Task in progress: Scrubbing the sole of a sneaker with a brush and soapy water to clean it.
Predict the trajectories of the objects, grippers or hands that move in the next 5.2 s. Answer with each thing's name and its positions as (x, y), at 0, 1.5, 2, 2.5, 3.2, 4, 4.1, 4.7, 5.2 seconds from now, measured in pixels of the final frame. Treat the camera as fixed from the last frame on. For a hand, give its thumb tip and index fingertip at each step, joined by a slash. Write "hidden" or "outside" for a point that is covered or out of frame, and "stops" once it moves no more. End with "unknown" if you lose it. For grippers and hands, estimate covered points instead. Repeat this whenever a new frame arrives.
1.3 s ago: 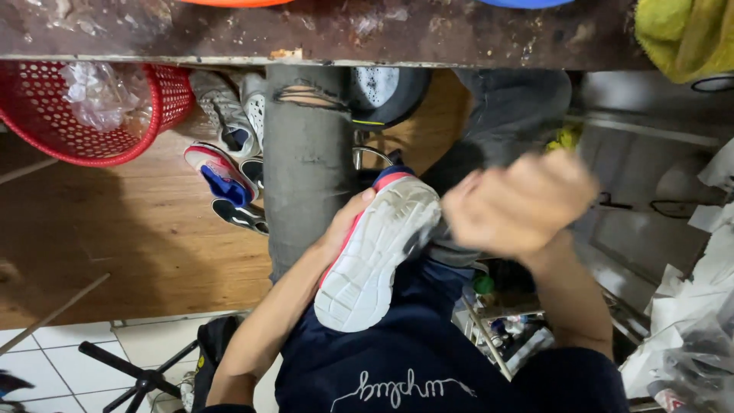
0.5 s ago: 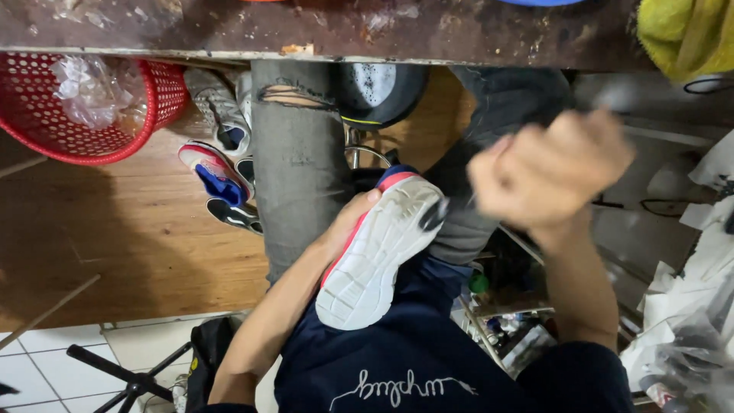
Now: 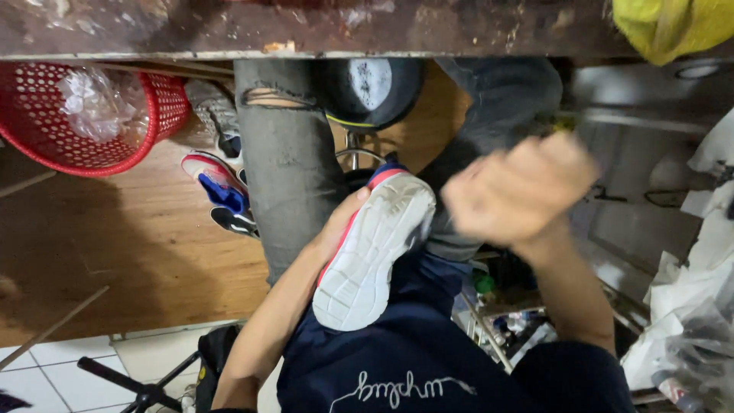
black toothbrush: (440, 224) (442, 216) (430, 225) (415, 236) (427, 215) (425, 233) (455, 205) (431, 222) (414, 235)
left hand: (368, 189)/(398, 196) (370, 191)/(405, 194) (369, 194)/(402, 198) (361, 190)/(402, 188) (362, 189)/(403, 186) (361, 187)/(404, 184) (360, 185)/(402, 181) (369, 189)/(401, 197) (371, 189)/(398, 200)
right hand: (483, 164)/(493, 207) (497, 165)/(501, 212) (484, 157)/(491, 202) (465, 156)/(472, 200) (480, 152)/(485, 200) (479, 174)/(489, 214) (492, 167)/(500, 207) (482, 153)/(490, 198) (464, 158)/(472, 202)

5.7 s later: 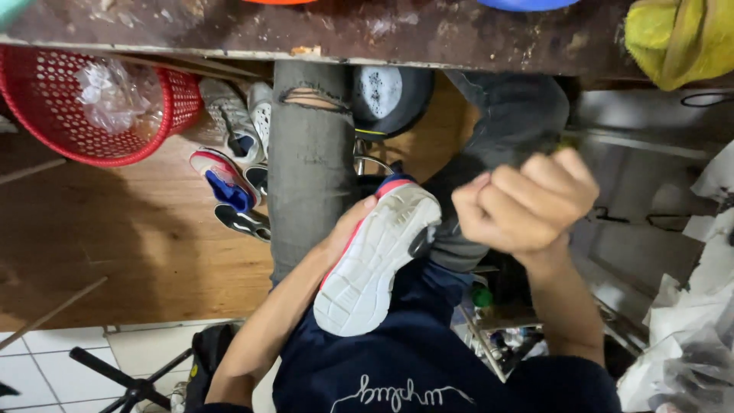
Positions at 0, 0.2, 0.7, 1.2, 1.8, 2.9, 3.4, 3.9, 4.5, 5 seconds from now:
pink and blue sneaker with white sole: (375, 256) (373, 256) (374, 249) (372, 249) (380, 250) (377, 248) (375, 249) (372, 243) (377, 196) (400, 184)
black toothbrush: (451, 226) (438, 227) (443, 237) (431, 222) (440, 208) (460, 199) (448, 200) (488, 165) (483, 171) (516, 198)
left hand: (375, 191)/(409, 191) (372, 192)/(409, 194) (371, 193)/(411, 194) (376, 192)/(403, 205) (385, 194)/(394, 224) (378, 192)/(402, 207) (379, 192)/(396, 218) (369, 182)/(393, 193) (317, 139)/(368, 126) (323, 142)/(368, 119)
right hand: (509, 160)/(516, 202) (490, 165)/(496, 207) (501, 175)/(504, 213) (476, 169)/(489, 215) (491, 149)/(502, 196) (499, 160)/(506, 206) (491, 149)/(498, 201) (545, 123)/(540, 166) (507, 158)/(475, 183) (487, 192)/(469, 204)

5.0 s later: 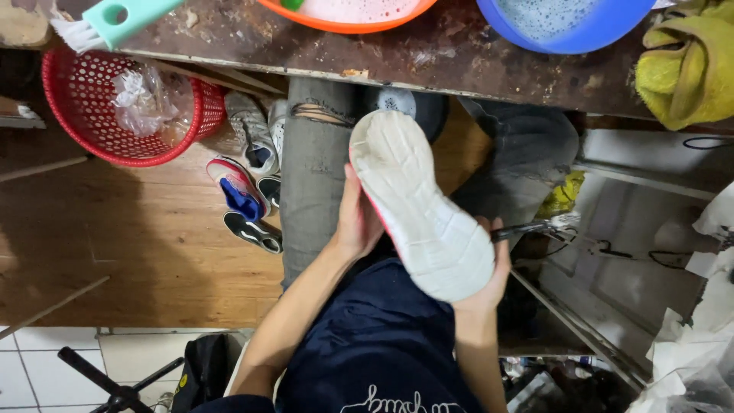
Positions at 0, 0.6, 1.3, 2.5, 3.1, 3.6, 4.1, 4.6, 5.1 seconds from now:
pink and blue sneaker with white sole: (419, 206) (460, 235) (419, 186) (407, 177) (416, 252) (393, 229) (412, 205) (388, 134) (408, 121)
black toothbrush: (525, 228) (592, 213) (629, 156) outside stops
left hand: (351, 163)/(393, 146) (362, 220)/(389, 210) (338, 171)/(380, 161) (359, 188)/(383, 163) (324, 286)/(352, 269) (285, 260)/(320, 246) (329, 215)/(361, 189) (386, 130)/(383, 137) (428, 118)/(412, 136)
right hand: (499, 221)/(481, 231) (566, 209)/(547, 233) (682, 126)/(673, 149) (709, 177)/(678, 186) (585, 199)/(570, 208) (545, 177)/(535, 187) (542, 177)/(528, 210) (535, 170)/(522, 209) (532, 177)/(514, 208)

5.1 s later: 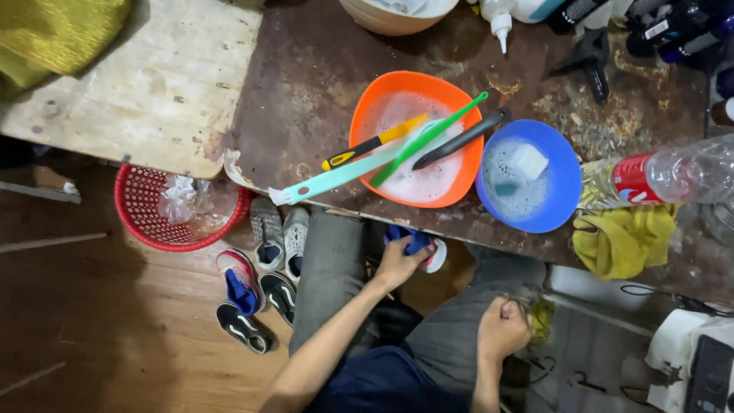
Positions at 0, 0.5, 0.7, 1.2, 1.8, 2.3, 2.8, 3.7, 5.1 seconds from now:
black toothbrush: (459, 140) (459, 140) (459, 140) (459, 140) (456, 160) (471, 157) (468, 166) (489, 170) (561, 192)
left hand: (433, 247)/(419, 258) (432, 246)/(426, 241) (426, 242)/(420, 246) (417, 245)/(409, 253) (417, 246)/(408, 243) (417, 243)/(411, 242) (417, 241)/(407, 240) (418, 249)/(406, 245) (423, 250)/(408, 249)
right hand: (511, 302)/(499, 326) (514, 312)/(504, 331) (511, 297)/(507, 316) (564, 141)/(570, 159) (460, 151)/(475, 135) (464, 161)/(477, 159) (469, 165)/(485, 167) (506, 149)/(530, 184) (594, 325)/(573, 317)

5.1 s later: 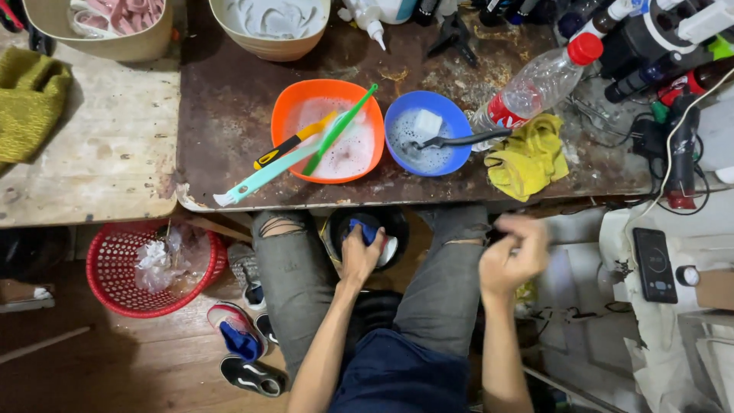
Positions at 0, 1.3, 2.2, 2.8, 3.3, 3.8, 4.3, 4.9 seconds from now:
pink and blue sneaker with white sole: (374, 241) (369, 236) (350, 237) (355, 241) (358, 243) (365, 241) (364, 234) (361, 235)
left hand: (381, 230)/(371, 235) (372, 219)/(360, 229) (346, 215)/(343, 229) (353, 219)/(346, 232) (356, 220)/(349, 234) (360, 219)/(354, 234) (361, 215)/(353, 227) (355, 215)/(350, 224)
right hand: (516, 229)/(497, 227) (350, 321)/(357, 320) (352, 318)/(354, 320) (479, 149)/(479, 139) (478, 149)/(465, 136) (451, 141)/(469, 136) (464, 139)/(488, 137) (475, 140)/(491, 153)

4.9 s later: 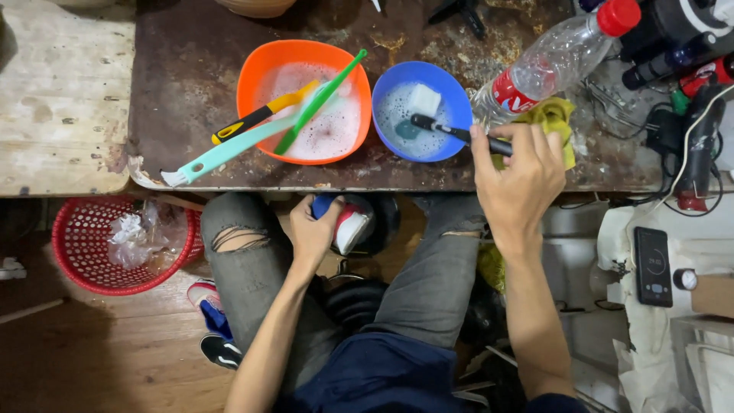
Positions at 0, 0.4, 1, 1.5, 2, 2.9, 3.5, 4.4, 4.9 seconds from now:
pink and blue sneaker with white sole: (345, 223) (343, 223) (345, 224) (352, 238) (374, 248) (406, 269) (385, 274) (376, 276) (369, 258)
black toothbrush: (462, 134) (462, 133) (472, 139) (447, 225) (398, 258) (432, 284) (411, 297) (395, 305) (402, 283)
left hand: (340, 200)/(334, 210) (326, 199)/(325, 212) (318, 201)/(317, 214) (298, 235)/(309, 236) (317, 256)/(334, 250) (346, 279)/(369, 282) (338, 294)/(357, 289) (333, 290)/(350, 280) (328, 276)/(344, 271)
right hand: (478, 123)/(495, 139) (472, 124)/(493, 135) (487, 132)/(501, 143) (461, 205)/(459, 225) (403, 230)/(414, 252) (445, 253)/(448, 274) (423, 255)/(430, 284) (417, 258)/(425, 281) (423, 239)/(429, 260)

